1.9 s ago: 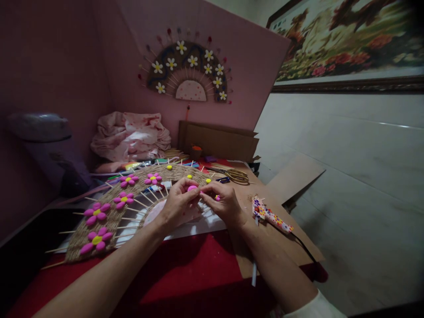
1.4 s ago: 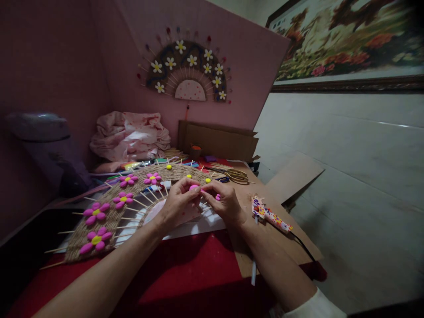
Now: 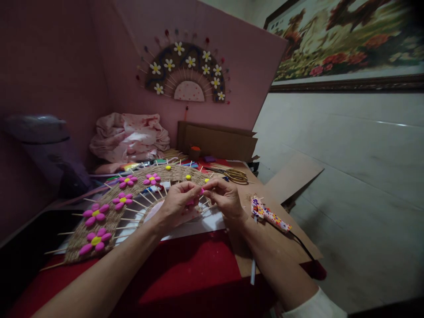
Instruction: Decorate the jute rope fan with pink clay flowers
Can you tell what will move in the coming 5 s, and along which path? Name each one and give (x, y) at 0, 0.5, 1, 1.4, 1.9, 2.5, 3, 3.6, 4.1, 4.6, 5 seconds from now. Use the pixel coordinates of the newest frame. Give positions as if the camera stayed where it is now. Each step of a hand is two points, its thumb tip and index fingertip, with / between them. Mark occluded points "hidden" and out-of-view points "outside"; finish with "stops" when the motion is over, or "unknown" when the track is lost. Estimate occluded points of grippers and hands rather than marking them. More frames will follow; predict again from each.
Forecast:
pink clay lump: (192, 203) (191, 203) (192, 204) (191, 203) (188, 202) (190, 208) (189, 203) (191, 204) (189, 199) (189, 194) (190, 192)
left hand: (204, 186)/(200, 196) (202, 183)/(199, 196) (202, 185)/(200, 198) (201, 184)/(201, 196) (202, 186)/(198, 193) (207, 192)/(204, 195) (201, 184)/(198, 199) (203, 186)/(200, 197) (197, 181)/(194, 192) (196, 184)/(199, 183) (198, 181)/(199, 183)
right hand: (202, 192)/(203, 191) (201, 191)/(202, 192) (203, 191)/(203, 191) (203, 192)/(202, 190) (204, 193)/(204, 176) (205, 195)/(204, 176) (203, 192)/(204, 188) (204, 192)/(203, 189) (203, 192)/(205, 191) (203, 193)/(202, 191) (202, 193)/(202, 193)

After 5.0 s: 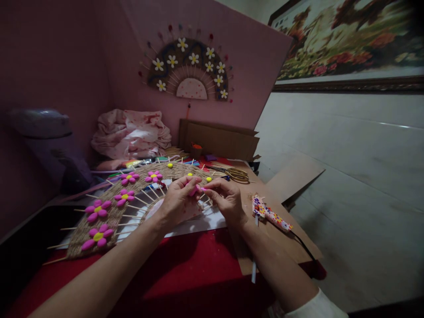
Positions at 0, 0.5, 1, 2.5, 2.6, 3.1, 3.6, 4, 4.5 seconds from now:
pink clay lump: (193, 190) (191, 194) (194, 195) (191, 193) (191, 193) (191, 195) (192, 201) stops
left hand: (201, 179)/(202, 181) (197, 190)/(202, 185) (202, 187)/(204, 187) (197, 189)/(198, 189) (196, 191)/(198, 188) (196, 192)/(201, 182) (207, 186)/(205, 191) (210, 191)/(208, 196) (208, 189)/(203, 196)
right hand: (205, 191)/(205, 191) (208, 187)/(207, 187) (210, 187)/(209, 185) (211, 186)/(211, 184) (211, 186)/(211, 185) (211, 186)/(211, 184) (208, 190)/(207, 189) stops

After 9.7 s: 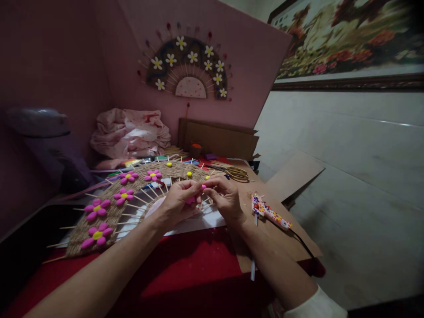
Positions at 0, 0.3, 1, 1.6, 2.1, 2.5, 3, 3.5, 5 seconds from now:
small pink clay petal: (203, 187) (204, 187) (204, 186) (204, 188) (204, 186) (204, 186) (204, 186) (211, 178) (218, 194)
left hand: (203, 182)/(200, 194) (204, 184)/(201, 193) (206, 184)/(201, 192) (206, 184)/(201, 193) (203, 183)/(200, 192) (204, 183)/(201, 191) (204, 183)/(202, 192) (202, 180)/(198, 187) (202, 191)/(197, 195)
right hand: (204, 189)/(204, 187) (204, 188)/(203, 186) (204, 188)/(204, 186) (203, 190)/(204, 187) (204, 188)/(203, 186) (205, 187)/(204, 186) (205, 188)/(204, 187) (211, 180)/(212, 179) (221, 190)/(215, 191)

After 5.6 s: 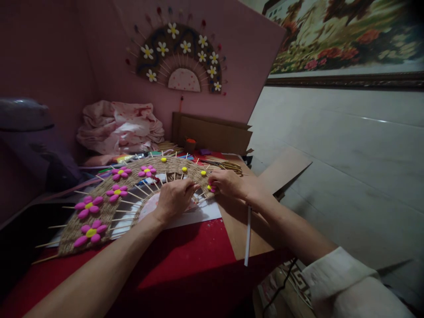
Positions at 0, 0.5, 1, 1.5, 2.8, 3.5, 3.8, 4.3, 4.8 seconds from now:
pink clay lump: hidden hidden hidden hidden hidden hidden hidden (186, 179) (197, 187)
left hand: (198, 187)/(192, 191) (198, 186)/(192, 192) (198, 187)/(192, 191) (198, 186)/(191, 191) (198, 186)/(191, 192) (198, 186)/(191, 191) (196, 182)/(193, 187) (190, 170)/(189, 171) (200, 175)/(203, 175)
right hand: (216, 183)/(213, 187) (220, 186)/(208, 188) (218, 187)/(210, 189) (210, 177)/(210, 178) (210, 184)/(212, 181) (207, 184)/(212, 181) (209, 175)/(212, 181) (222, 162)/(217, 161) (197, 192)/(196, 183)

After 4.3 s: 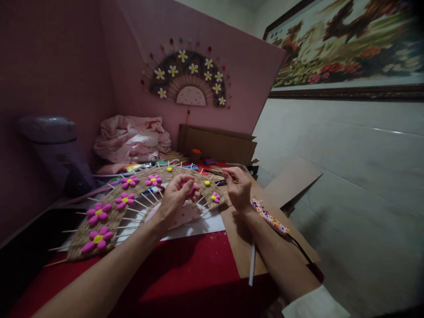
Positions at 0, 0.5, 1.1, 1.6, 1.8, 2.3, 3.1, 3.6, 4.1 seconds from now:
pink clay lump: (191, 189) (201, 197) (200, 192) (198, 193) (198, 190) (198, 194) hidden hidden (189, 199)
left hand: (195, 180)/(193, 181) (204, 186)/(207, 186) (209, 192)/(206, 193) (208, 193)/(200, 192) (206, 189)/(203, 191) (208, 195)/(202, 194) (208, 188)/(204, 199) (210, 192)/(203, 200) (198, 195)/(199, 188)
right hand: (226, 173)/(221, 172) (201, 202)/(200, 193) (207, 197)/(204, 196) (207, 198)/(206, 195) (208, 197)/(208, 188) (207, 199)/(203, 197) (209, 196)/(210, 192) (207, 198)/(205, 195) (210, 194)/(209, 189)

